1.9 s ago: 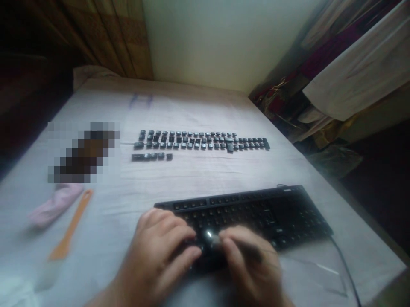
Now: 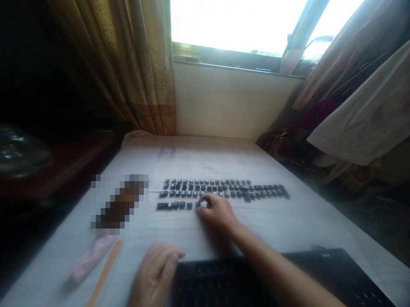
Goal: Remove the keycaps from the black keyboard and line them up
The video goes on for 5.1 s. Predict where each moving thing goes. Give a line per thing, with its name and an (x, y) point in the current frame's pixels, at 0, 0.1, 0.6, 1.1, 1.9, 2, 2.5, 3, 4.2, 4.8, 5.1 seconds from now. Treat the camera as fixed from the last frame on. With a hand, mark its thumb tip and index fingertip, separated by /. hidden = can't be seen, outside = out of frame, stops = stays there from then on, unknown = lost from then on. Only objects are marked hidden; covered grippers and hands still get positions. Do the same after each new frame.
black keyboard: (266, 292) (265, 291) (267, 291) outside outside outside outside outside outside (277, 306) outside
wire keycap puller: (206, 200) (206, 200) (206, 201) (263, 208) (289, 280) (287, 286) outside outside outside outside outside
left hand: (175, 259)/(183, 258) (175, 259)/(183, 258) (176, 259)/(183, 260) (185, 264)/(188, 261) (189, 263)/(189, 259) (188, 263)/(188, 259) (187, 264)/(189, 260) (189, 264)/(189, 261) outside/(223, 301) outside outside
right hand: (201, 209)/(199, 203) (200, 207)/(198, 203) (198, 209)/(196, 202) (256, 201)/(245, 219) (272, 281)/(270, 289) (270, 286)/(266, 291) (272, 302)/outside outside outside outside outside

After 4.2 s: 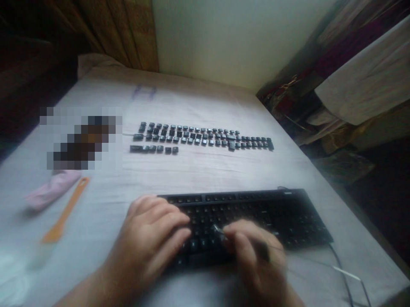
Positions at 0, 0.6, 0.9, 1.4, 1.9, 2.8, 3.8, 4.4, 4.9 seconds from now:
black keyboard: (237, 227) (234, 225) (234, 226) (234, 228) (238, 225) (229, 216) (236, 235) (237, 230) (207, 210)
wire keycap puller: (258, 249) (234, 278) (236, 264) (209, 250) (216, 171) (193, 148) (277, 173) (262, 186) (250, 189)
black keycap: hidden (197, 238) (206, 231) (188, 234) (197, 174) (183, 150) stops
left hand: (183, 227)/(187, 223) (191, 235)/(189, 240) (185, 233)/(185, 238) (182, 231)/(184, 238) (156, 205)/(165, 206) (148, 188)/(153, 192) (156, 190)/(158, 189) (165, 197)/(162, 198) (133, 176)/(130, 181)
right hand: (239, 234)/(226, 238) (212, 261)/(199, 249) (221, 233)/(211, 231) (197, 239)/(186, 234) (201, 178)/(198, 172) (185, 154)/(182, 149) (283, 152)/(256, 178) (249, 177)/(245, 183) (235, 183)/(229, 185)

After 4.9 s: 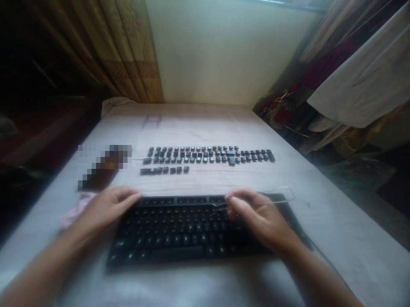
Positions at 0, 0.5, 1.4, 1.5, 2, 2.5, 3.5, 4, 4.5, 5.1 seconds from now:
black keyboard: (211, 227) (206, 226) (201, 226) (201, 226) (202, 227) (200, 226) (199, 227) (201, 225) (201, 225) (202, 229)
wire keycap puller: (245, 203) (215, 225) (211, 228) (211, 229) (224, 223) (212, 251) (198, 229) (207, 168) (202, 169) (230, 164)
black keycap: hidden hidden hidden hidden hidden (181, 234) (182, 221) (193, 170) (191, 169) (190, 169)
left hand: (142, 196)/(140, 200) (139, 197)/(145, 196) (140, 197)/(146, 198) (140, 197)/(146, 199) (140, 196)/(145, 197) (182, 238)/(179, 240) (169, 227)/(170, 233) (137, 202)/(141, 203) (134, 199)/(138, 201) (138, 197)/(142, 193)
right hand: (230, 198)/(226, 201) (200, 220)/(199, 228) (198, 220)/(194, 231) (197, 221)/(194, 232) (208, 214)/(202, 229) (196, 235)/(187, 245) (191, 222)/(182, 217) (198, 171)/(196, 167) (194, 172)/(192, 167) (216, 155)/(211, 168)

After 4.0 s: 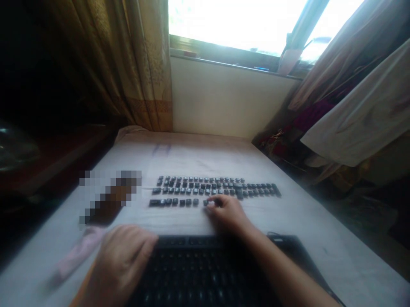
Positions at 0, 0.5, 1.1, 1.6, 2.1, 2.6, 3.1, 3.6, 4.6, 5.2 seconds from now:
wire keycap puller: (218, 202) (213, 202) (248, 203) (249, 253) (246, 278) (239, 286) (262, 280) (255, 301) outside (222, 204)
black keycap: hidden hidden hidden hidden hidden hidden hidden (217, 289) (200, 288) (210, 205)
left hand: (152, 242)/(155, 243) (149, 238)/(151, 240) (152, 235)/(154, 229) (150, 233)/(154, 233) (150, 232)/(154, 233) (151, 232)/(154, 232) (152, 233)/(155, 232) (183, 272)/(185, 264) (195, 291)/(196, 300) (143, 231)/(147, 229)
right hand: (210, 205)/(207, 201) (205, 206)/(203, 200) (233, 194)/(226, 205) (231, 249)/(231, 254) (229, 268)/(227, 279) (221, 271)/(221, 288) (238, 261)/(231, 279) (233, 284)/(225, 294) (207, 294)/(199, 288) (213, 208)/(211, 203)

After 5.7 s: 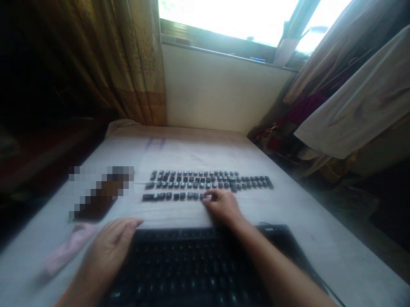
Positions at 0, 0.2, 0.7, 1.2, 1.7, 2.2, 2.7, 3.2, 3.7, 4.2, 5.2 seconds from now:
black keyboard: (214, 267) (214, 271) (214, 272) (214, 270) (212, 270) (212, 270) (212, 270) (209, 275) (208, 275) (210, 271) (211, 271)
wire keycap puller: (213, 197) (214, 195) (262, 216) (254, 251) (244, 263) (238, 272) (251, 265) (253, 253) (243, 273) (240, 277) (241, 273)
right hand: (205, 200)/(204, 195) (205, 199)/(205, 193) (263, 197)/(242, 215) (235, 251)/(230, 254) (228, 261)/(225, 269) (225, 264)/(223, 271) (235, 259)/(228, 260) (238, 258)/(233, 249) (231, 272)/(226, 263) (229, 272)/(219, 264) (231, 272)/(221, 262)

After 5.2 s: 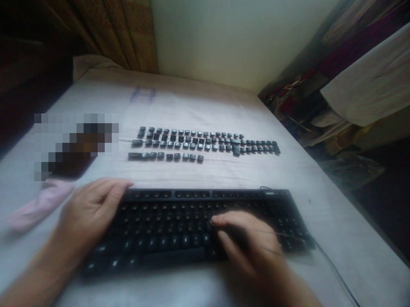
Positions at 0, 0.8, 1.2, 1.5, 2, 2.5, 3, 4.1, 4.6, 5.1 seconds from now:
wire keycap puller: (238, 235) (236, 234) (237, 232) (238, 231) (255, 220) (248, 250) (243, 262) (218, 209) (213, 153) (215, 155)
black keycap: hidden hidden hidden hidden (218, 223) (203, 231) (200, 226) (199, 203) (208, 159) (210, 159)
left hand: (124, 186)/(130, 187) (125, 186)/(131, 187) (125, 187)/(130, 187) (126, 186)/(131, 187) (125, 186)/(130, 186) (187, 236)/(189, 223) (195, 229)/(195, 237) (191, 217)/(190, 221) unknown
right hand: (226, 232)/(217, 224) (226, 233)/(217, 229) (227, 232)/(217, 229) (225, 230)/(218, 227) (236, 223)/(228, 219) (227, 243)/(219, 237) (224, 243)/(216, 247) (208, 205)/(201, 194) (210, 160)/(206, 156) (213, 158)/(211, 153)

